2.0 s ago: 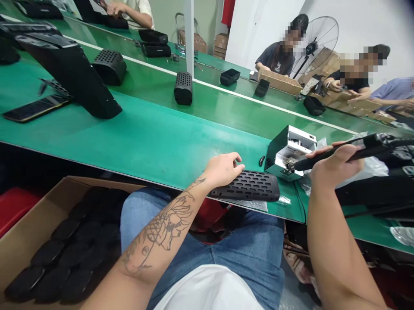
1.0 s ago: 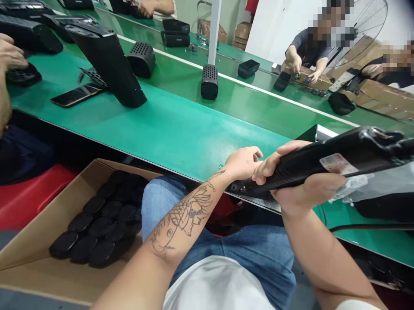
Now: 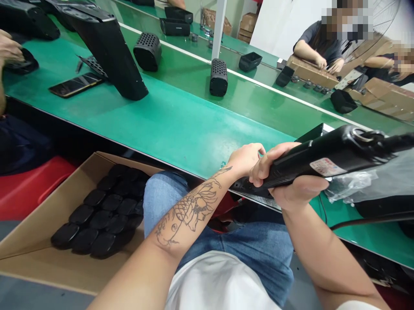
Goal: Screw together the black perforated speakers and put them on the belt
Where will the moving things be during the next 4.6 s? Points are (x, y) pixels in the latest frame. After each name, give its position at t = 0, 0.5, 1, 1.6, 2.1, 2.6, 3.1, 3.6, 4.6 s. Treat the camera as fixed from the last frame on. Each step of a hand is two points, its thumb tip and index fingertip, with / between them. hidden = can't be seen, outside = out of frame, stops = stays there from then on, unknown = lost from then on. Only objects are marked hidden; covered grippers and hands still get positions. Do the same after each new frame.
black electric screwdriver: (314, 160) (309, 166) outside (279, 164) (271, 166) (268, 162) (288, 164) outside outside
black perforated speaker: (251, 187) (250, 186) (268, 179) (372, 57) (354, 55) (334, 101) stops
black perforated speaker: (219, 77) (219, 77) (219, 77) (219, 77) (219, 77) (256, 67) (260, 78) (271, 171) (277, 183)
left hand: (264, 158)/(262, 159) (264, 156)/(262, 157) (238, 192)/(253, 160) (244, 121)/(234, 97) (265, 109)/(254, 95) (241, 92)/(223, 79) (232, 110)/(216, 93) (233, 187)/(237, 154) (242, 195)/(251, 163)
right hand: (319, 180)/(270, 157) (345, 197)/(270, 159) outside (294, 144)/(276, 147) (281, 146)/(267, 148) (274, 146)/(261, 150) (304, 145)/(282, 150) outside/(413, 147) outside/(406, 189)

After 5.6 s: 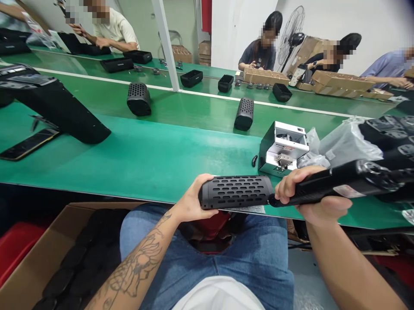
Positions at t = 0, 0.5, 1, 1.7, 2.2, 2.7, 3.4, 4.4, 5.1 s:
black electric screwdriver: (327, 185) (330, 141) (334, 174) (285, 179) (279, 181) (329, 134) hidden (224, 182) (334, 171)
black perforated speaker: (236, 192) (239, 192) (238, 192) (232, 193) (231, 192) (238, 191) (237, 191) (226, 193) (224, 194)
left hand: (216, 210)/(214, 178) (218, 211)/(216, 177) (218, 211)/(215, 177) (219, 213)/(216, 178) (219, 213)/(216, 178) (218, 211)/(215, 178) (219, 212)/(215, 178) (219, 212)/(215, 176) (219, 228)/(196, 200)
right hand: (346, 206)/(300, 183) (349, 134)/(322, 135) outside/(324, 150) (311, 207)/(262, 179) (295, 214)/(254, 185) (351, 125)/(318, 128) unknown

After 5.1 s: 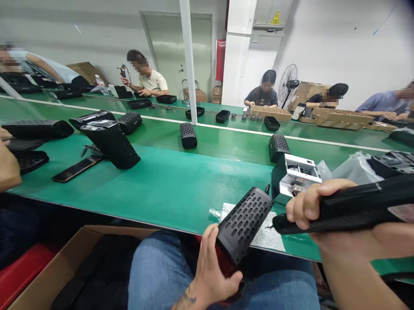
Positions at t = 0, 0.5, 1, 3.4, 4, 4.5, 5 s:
black electric screwdriver: (349, 209) (342, 175) (373, 194) (344, 213) (306, 212) (302, 217) (338, 179)
black perforated speaker: (245, 224) (262, 233) (252, 215) (259, 220) (256, 221) (255, 222) (261, 220)
left hand: (238, 265)/(216, 229) (279, 275)/(296, 270) (275, 239)/(264, 200) (257, 244)/(257, 201) (258, 243)/(257, 202) stops
right hand: outside/(326, 193) (349, 171)/(329, 170) outside/(356, 184) outside/(333, 192) (340, 240)/(286, 209) (320, 242)/(280, 217) (364, 161)/(344, 167)

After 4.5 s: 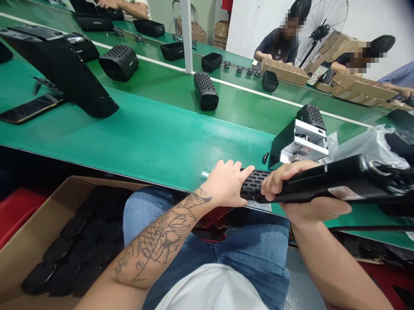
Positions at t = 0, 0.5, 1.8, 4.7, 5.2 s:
black electric screwdriver: (323, 183) (363, 147) (356, 193) hidden (374, 200)
black perforated speaker: (248, 186) (255, 184) (252, 187) (284, 107) (284, 107)
black perforated speaker: (206, 90) (206, 90) (206, 90) (206, 90) (257, 69)
left hand: (247, 202)/(252, 169) (249, 202)/(255, 169) (233, 203)/(232, 167) (261, 111)/(250, 94) (237, 99)/(218, 92)
right hand: (346, 214)/(288, 182) outside/(377, 133) outside/(352, 160) unknown

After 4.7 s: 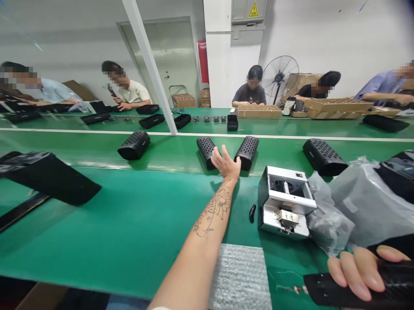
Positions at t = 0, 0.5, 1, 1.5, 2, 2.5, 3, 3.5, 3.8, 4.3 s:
black electric screwdriver: hidden outside hidden hidden outside outside (348, 229) (362, 290) hidden outside
black perforated speaker: (207, 152) (206, 147) (228, 253) (230, 261) (233, 261) (234, 261) (237, 263) stops
left hand: (239, 158)/(223, 146) (211, 154)/(193, 152) (177, 307)/(186, 249) outside/(195, 255) outside/(197, 254) outside/(196, 255) outside/(194, 257) outside/(195, 256) outside/(194, 256) outside/(195, 258)

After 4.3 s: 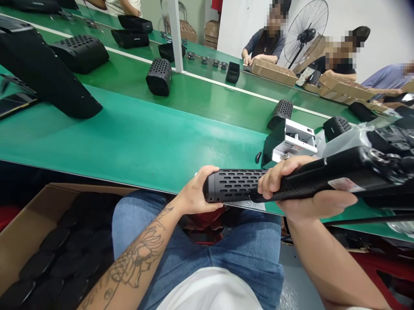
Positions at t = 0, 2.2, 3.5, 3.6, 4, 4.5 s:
black electric screwdriver: (320, 176) hidden (360, 159) (368, 143) (342, 148) (381, 199)
left hand: (221, 205)/(220, 170) (224, 205)/(222, 169) (228, 208)/(215, 180) (231, 218)/(216, 190) (243, 232)/(269, 224) (253, 200)/(253, 169)

